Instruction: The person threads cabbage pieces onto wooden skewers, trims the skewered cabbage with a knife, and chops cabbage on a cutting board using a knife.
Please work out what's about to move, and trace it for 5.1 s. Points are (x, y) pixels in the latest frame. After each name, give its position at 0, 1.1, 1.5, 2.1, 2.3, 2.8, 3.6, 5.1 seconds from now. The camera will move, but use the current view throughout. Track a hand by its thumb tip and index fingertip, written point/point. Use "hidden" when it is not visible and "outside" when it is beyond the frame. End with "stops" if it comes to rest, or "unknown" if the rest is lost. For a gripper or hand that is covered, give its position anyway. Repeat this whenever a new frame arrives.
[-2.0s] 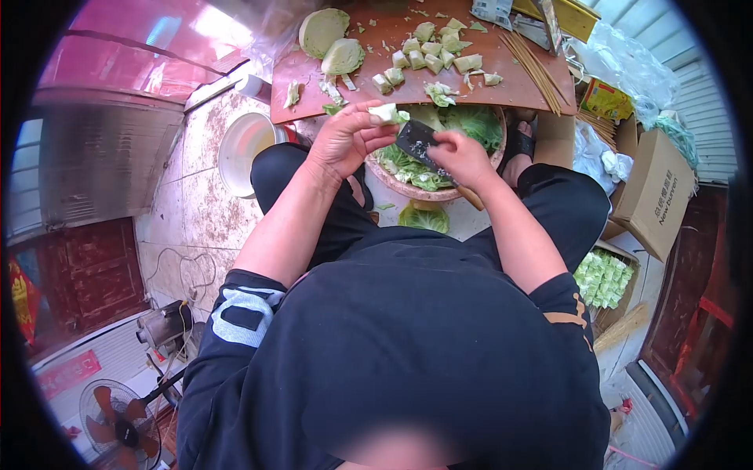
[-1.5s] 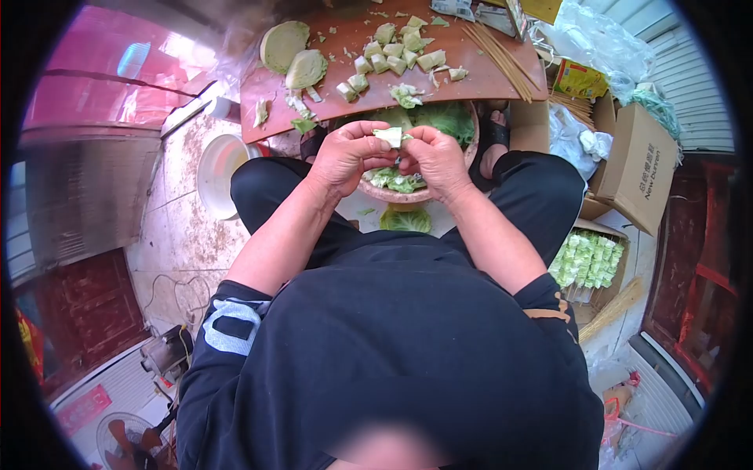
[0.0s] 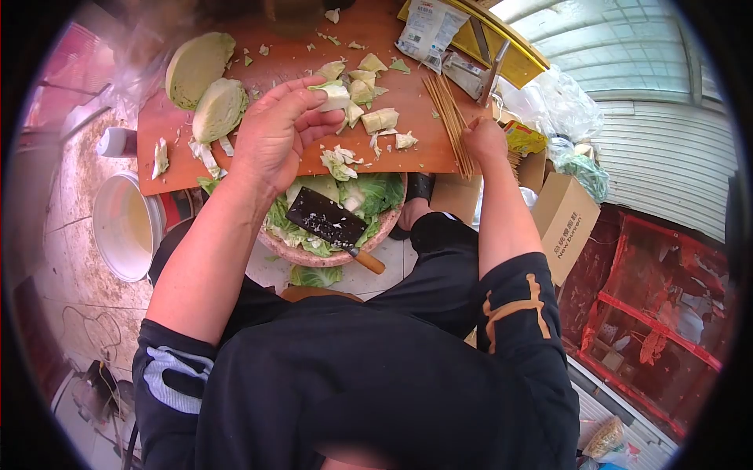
wooden skewer: hidden (284, 125) (288, 131) (300, 103) (291, 112) (298, 95) (303, 106) (268, 121)
wooden skewer: hidden (357, 106) (358, 115) (363, 117) (350, 119) (360, 111) (369, 127) (346, 126)
cabbage chunk: (333, 95) (234, 68) (251, 72) (314, 115) (292, 101) (317, 115) (321, 125) (300, 148)
cabbage chunk: (269, 150) (269, 150) (269, 150) hidden hidden hidden (270, 149) (213, 57)
left hand: (319, 96)/(321, 82) (221, 77)/(221, 61) (239, 78)/(239, 61) (304, 120)/(306, 102) (284, 103)/(284, 85) (307, 121)/(308, 103) (266, 157)/(267, 142) (218, 67)/(214, 48)
right hand: (468, 131)/(472, 133) (330, 173)/(328, 167) (318, 173)/(323, 177) (319, 138)/(323, 146) (315, 149)/(315, 159) (323, 135)/(322, 150) (334, 147)/(332, 159) (317, 171)/(322, 183)

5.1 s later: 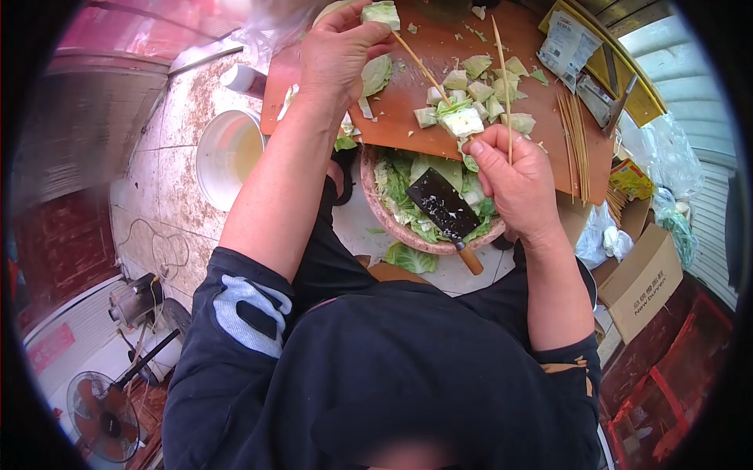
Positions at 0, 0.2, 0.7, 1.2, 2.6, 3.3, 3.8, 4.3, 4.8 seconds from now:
wooden skewer: (435, 86) (443, 88) (477, 75) (485, 71) (455, 91) (461, 95) (470, 97) (466, 87) (442, 94)
wooden skewer: (508, 112) (517, 110) (538, 108) (544, 113) (524, 116) (530, 117) (542, 122) (534, 112) (490, 112)
cabbage chunk: (461, 120) (466, 123) (488, 111) (498, 101) (479, 125) (483, 131) (485, 135) (482, 118) (454, 121)
cabbage chunk: (380, 15) (394, 16) (481, 79) (484, 72) (457, 95) (464, 100) (471, 100) (468, 89) (442, 93)
cabbage chunk: (426, 116) (426, 116) (426, 116) (426, 116) (398, 22) (421, 24) (452, 42) (450, 59) (430, 64)
left hand: (386, 25)/(380, 8) (397, 28)/(386, 10) (461, 77)/(470, 62) (443, 43)/(444, 30) (397, 23)/(388, 19) (420, 27)/(413, 9) (434, 38)/(434, 24) (422, 28)/(428, 31) (413, 31)/(437, 51)
right hand: (473, 146)/(474, 159) (476, 149)/(476, 161) (492, 134)/(488, 146) (504, 125)/(494, 134) (489, 152)/(486, 163) (491, 155)/(487, 167) (492, 157)/(484, 168) (493, 142)/(482, 154) (464, 152)/(457, 164)

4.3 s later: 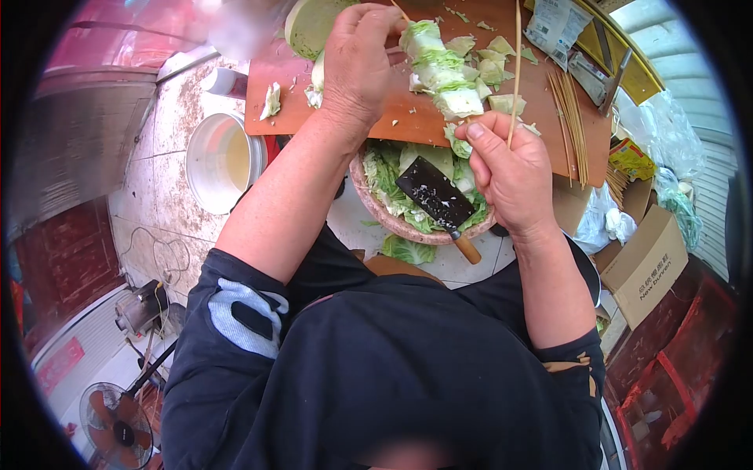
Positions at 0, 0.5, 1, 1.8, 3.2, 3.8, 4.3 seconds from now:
wooden skewer: (438, 69) (415, 79) (432, 68) (502, 55) (454, 73) (487, 55) (522, 61)
wooden skewer: (516, 90) (468, 93) (488, 83) (550, 94) (523, 96) (552, 103) (577, 108)
cabbage chunk: (459, 101) (430, 107) (448, 93) (510, 80) (475, 107) (506, 90) (535, 90)
cabbage chunk: (441, 70) (415, 78) (432, 67) (502, 53) (458, 77) (492, 59) (523, 61)
cabbage chunk: (422, 41) (399, 48) (418, 40) (486, 29) (440, 47) (476, 32) (509, 31)
cabbage chunk: hidden hidden hidden (422, 83) (421, 7) (464, 9) (453, 11)
left hand: (387, 12)/(397, 15) (380, 17)/(408, 35) (399, 10)/(427, 27) (427, 93)/(416, 82) (400, 7)/(402, 0) outside (437, 62)/(428, 60)
right hand: (472, 127)/(461, 140) (443, 139)/(437, 153) (459, 115)/(448, 129) (521, 105)/(500, 114) (484, 129)/(471, 146) (514, 114)/(496, 125) (544, 114)/(525, 120)

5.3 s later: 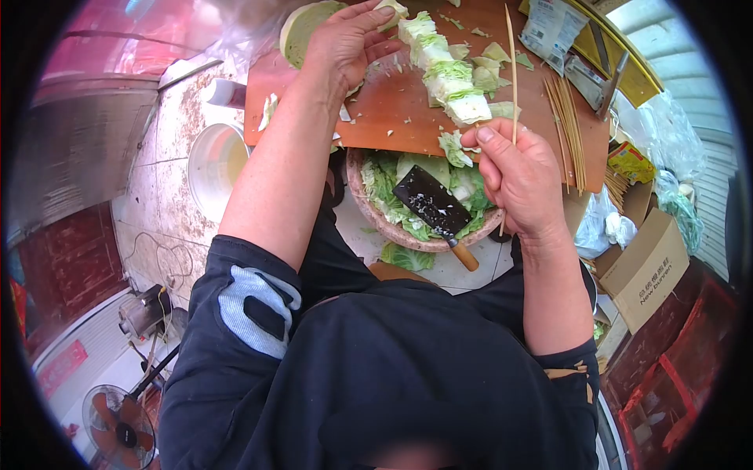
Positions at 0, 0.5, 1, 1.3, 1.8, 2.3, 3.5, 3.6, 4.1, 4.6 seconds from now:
wooden skewer: (442, 75) (428, 74) (432, 78) (436, 79) (436, 73) (416, 70) (422, 93) (433, 103) (605, 305) (563, 362)
wooden skewer: (515, 103) (500, 95) (499, 100) (507, 103) (505, 101) (484, 77) (472, 122) (488, 141) (586, 367) (535, 392)
cabbage chunk: (468, 108) (454, 106) (456, 111) (461, 117) (459, 115) (441, 116) (440, 136) (449, 147) (589, 325) (552, 367)
cabbage chunk: (448, 80) (435, 80) (437, 83) (445, 88) (443, 85) (428, 87) (430, 107) (440, 118) (605, 296) (561, 359)
cabbage chunk: (431, 52) (414, 52) (419, 56) (426, 58) (426, 53) (409, 56) (419, 80) (429, 90) (623, 283) (572, 357)
cabbage chunk: (418, 29) (401, 30) (406, 32) (413, 31) (414, 25) (399, 29) (412, 53) (423, 63) (634, 244) (579, 344)
cabbage chunk: (391, 12) (375, 11) (395, 13) (389, 20) (401, 6) (374, 9) (399, 35) (413, 45) (646, 252) (585, 346)
left hand: (383, 10)/(382, 5) (368, 3)/outside (386, 8)/outside (387, 4)/outside (387, 3)/(392, 1) outside (358, 8)/(402, 20) (365, 21)/(412, 30) (442, 159)/(445, 152) (434, 217)/(434, 201)
right hand: (482, 130)/(469, 145) (465, 129)/(454, 144) (465, 134)/(454, 150) (469, 138)/(458, 154) (466, 135)/(455, 152) (447, 136)/(433, 151) (445, 154)/(432, 167) (457, 169)/(443, 175) (579, 359)/(570, 347) (544, 378)/(542, 370)

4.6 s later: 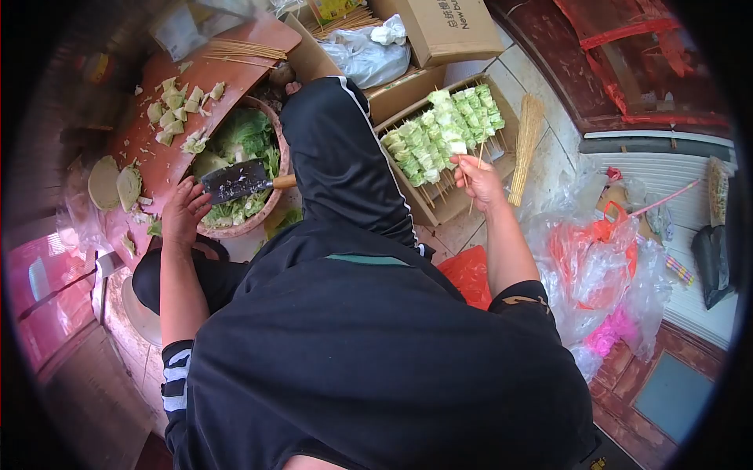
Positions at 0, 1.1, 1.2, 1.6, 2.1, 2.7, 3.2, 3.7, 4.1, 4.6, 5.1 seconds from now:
wooden skewer: (451, 129) (435, 142) (435, 142) hidden hidden hidden hidden hidden hidden hidden hidden
wooden skewer: (476, 179) hidden hidden (270, 0) (139, 94) (129, 101) (127, 127) (122, 131) (119, 127) (122, 122) (131, 100)
cabbage chunk: (455, 146) (444, 161) (444, 161) hidden hidden hidden hidden hidden hidden hidden hidden
cabbage chunk: (451, 132) (437, 146) (437, 146) hidden hidden hidden hidden hidden hidden hidden hidden
cabbage chunk: (446, 116) (431, 133) (431, 133) hidden hidden hidden hidden hidden hidden hidden hidden
cabbage chunk: (441, 105) (426, 122) (426, 122) hidden hidden hidden hidden hidden hidden hidden hidden
cabbage chunk: (439, 96) (423, 115) (423, 115) hidden hidden hidden hidden hidden hidden hidden hidden
cabbage chunk: hidden hidden hidden (154, 142) (160, 137) (155, 140) (113, 129) (102, 133) (103, 125) (116, 121) (129, 102)
left hand: (187, 183)/(194, 178) (162, 168)/(167, 161) (151, 163)/(157, 155) (148, 158)/(150, 156) (157, 140)/(157, 137) (163, 142)/(160, 148) (110, 134)/(113, 131) (104, 134)/(104, 131) (108, 128)/(103, 123) (121, 122)/(116, 120) (132, 124)/(135, 123)
right hand: (460, 160)/(452, 159) (457, 167)/(458, 166) (457, 154)/(453, 156) (271, 23)/(278, 18) (154, 92)/(157, 96) (143, 98)/(146, 105) (137, 126)/(141, 130) (133, 128)/(137, 134) (131, 126)/(133, 133) (133, 124)/(137, 133) (140, 100)/(145, 109)

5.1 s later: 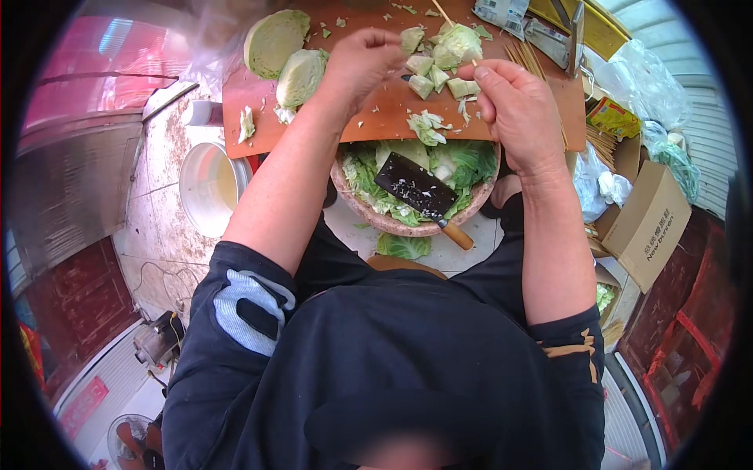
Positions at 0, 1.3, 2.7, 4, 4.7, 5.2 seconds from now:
wooden skewer: (459, 45) (409, 59) (419, 53) (458, 40) (402, 55) (412, 61)
cabbage chunk: (456, 46) (424, 75) (434, 71) (477, 65) (424, 77) (433, 83)
cabbage chunk: (420, 86) (350, 14) (421, 48) (458, 40) (407, 56) (418, 61)
cabbage chunk: (419, 65) hidden hidden (414, 36) (355, 7) (389, 25)
left hand: (404, 46)/(400, 41) (337, 12)/(340, 13) (398, 41)/(412, 35) (404, 38)/(401, 38) (359, 13)/(352, 3) (378, 26)/(384, 17)
right hand: (477, 73)/(462, 80) (450, 103)/(435, 115) (452, 99)/(441, 107) (494, 94)/(479, 103) (443, 106)/(438, 111) (450, 110)/(447, 116)

